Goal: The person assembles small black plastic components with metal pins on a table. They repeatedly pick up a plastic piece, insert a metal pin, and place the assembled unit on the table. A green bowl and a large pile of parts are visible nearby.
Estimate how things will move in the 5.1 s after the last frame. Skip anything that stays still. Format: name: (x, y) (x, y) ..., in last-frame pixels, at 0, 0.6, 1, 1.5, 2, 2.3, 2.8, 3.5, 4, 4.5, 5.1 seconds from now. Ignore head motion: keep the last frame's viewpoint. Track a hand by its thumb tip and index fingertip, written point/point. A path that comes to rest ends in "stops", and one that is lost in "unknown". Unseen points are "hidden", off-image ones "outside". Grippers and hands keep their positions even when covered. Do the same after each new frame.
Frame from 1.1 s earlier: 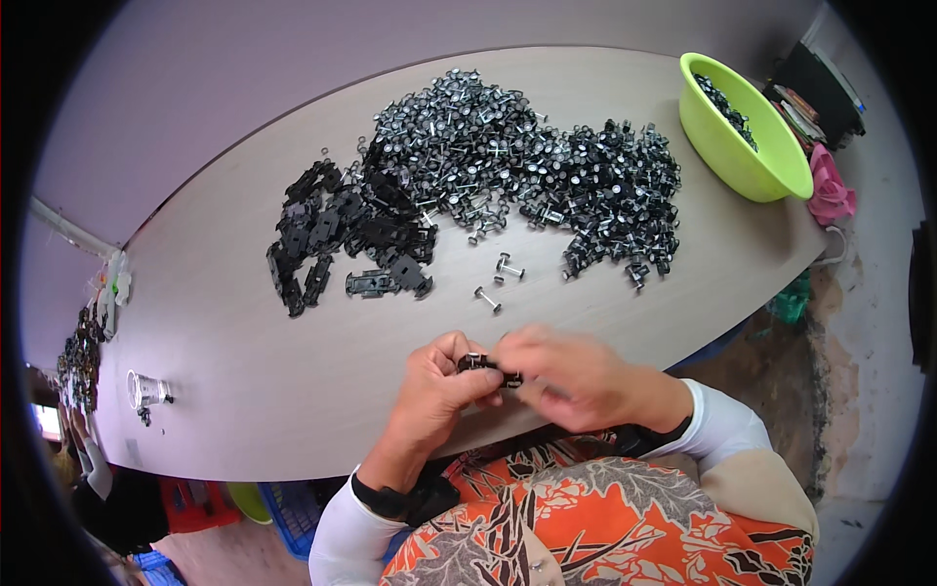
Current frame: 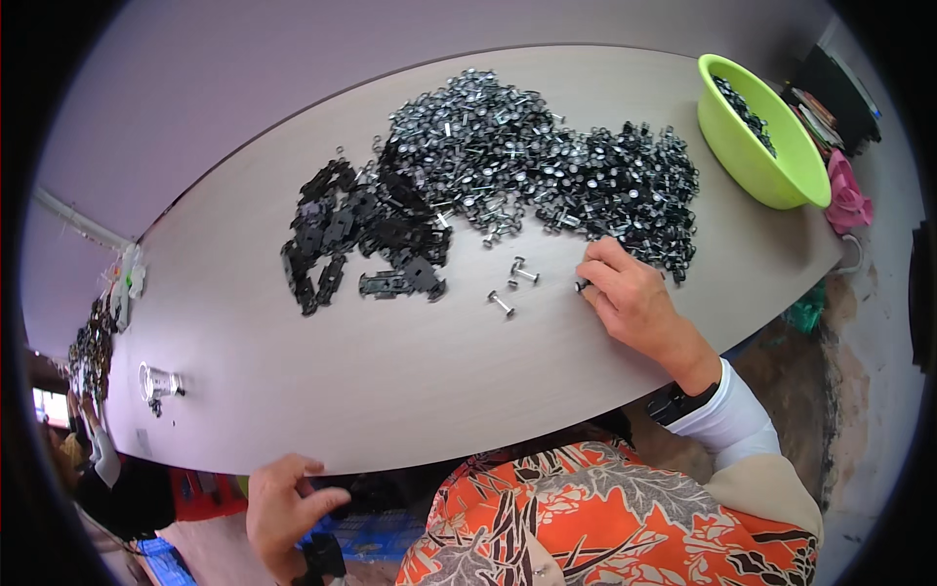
black plastic chassis: (382, 284) (403, 285) (417, 285) (408, 291) (523, 318) (520, 337) (531, 337) (484, 302) (492, 300) (484, 291) (491, 312)
metal axle pin with wheels: hidden hidden hidden (532, 288) (548, 316) (543, 340) (542, 337) hidden hidden hidden hidden
metal axle pin with wheels: hidden hidden hidden hidden hidden hidden hidden (560, 313) (502, 280) (504, 293) hidden
left hand: (340, 494)/(315, 476) (425, 291)/(433, 265) (429, 306)/(417, 272) (399, 299)/(404, 283) (519, 320)/(519, 311) (519, 319)/(524, 324) (518, 321)/(524, 325) (477, 279)/(489, 275) (473, 287)/(488, 273) (462, 268)/(492, 278) (479, 296)/(478, 316)
right hand: (593, 289)/(586, 274) (534, 283)/(522, 273) (528, 303)/(527, 273) (542, 300)/(526, 268) (556, 334)/(540, 296) (550, 353)/(533, 322) (550, 346)/(544, 317) (568, 318)/(569, 310) (518, 273)/(512, 266) (519, 298)/(515, 294) (507, 315)/(492, 310)

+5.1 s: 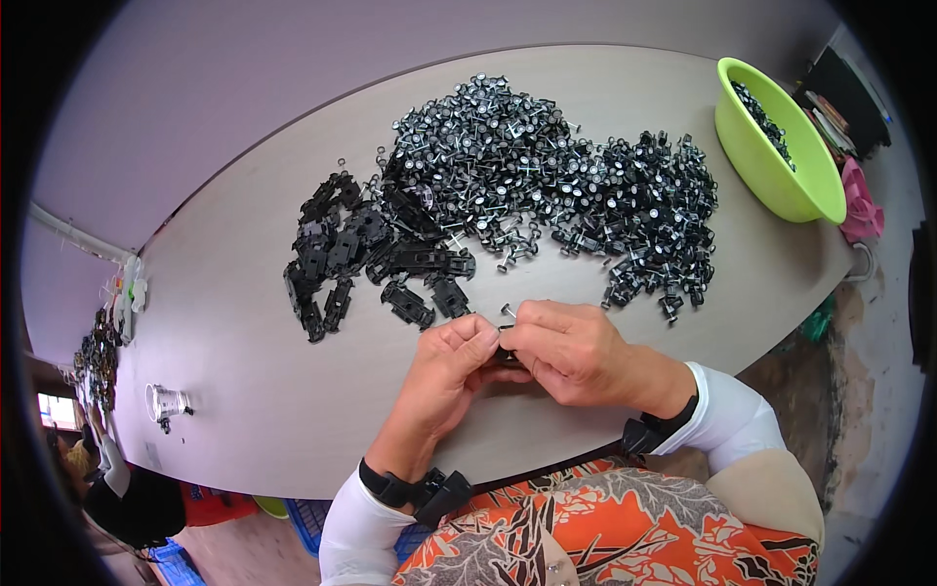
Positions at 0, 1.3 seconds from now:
black plastic chassis: (505, 349) (316, 383)
left hand: (492, 329)/(491, 349) (458, 287)/(437, 285)
right hand: (522, 349)/(507, 347) (528, 327)/(518, 320)

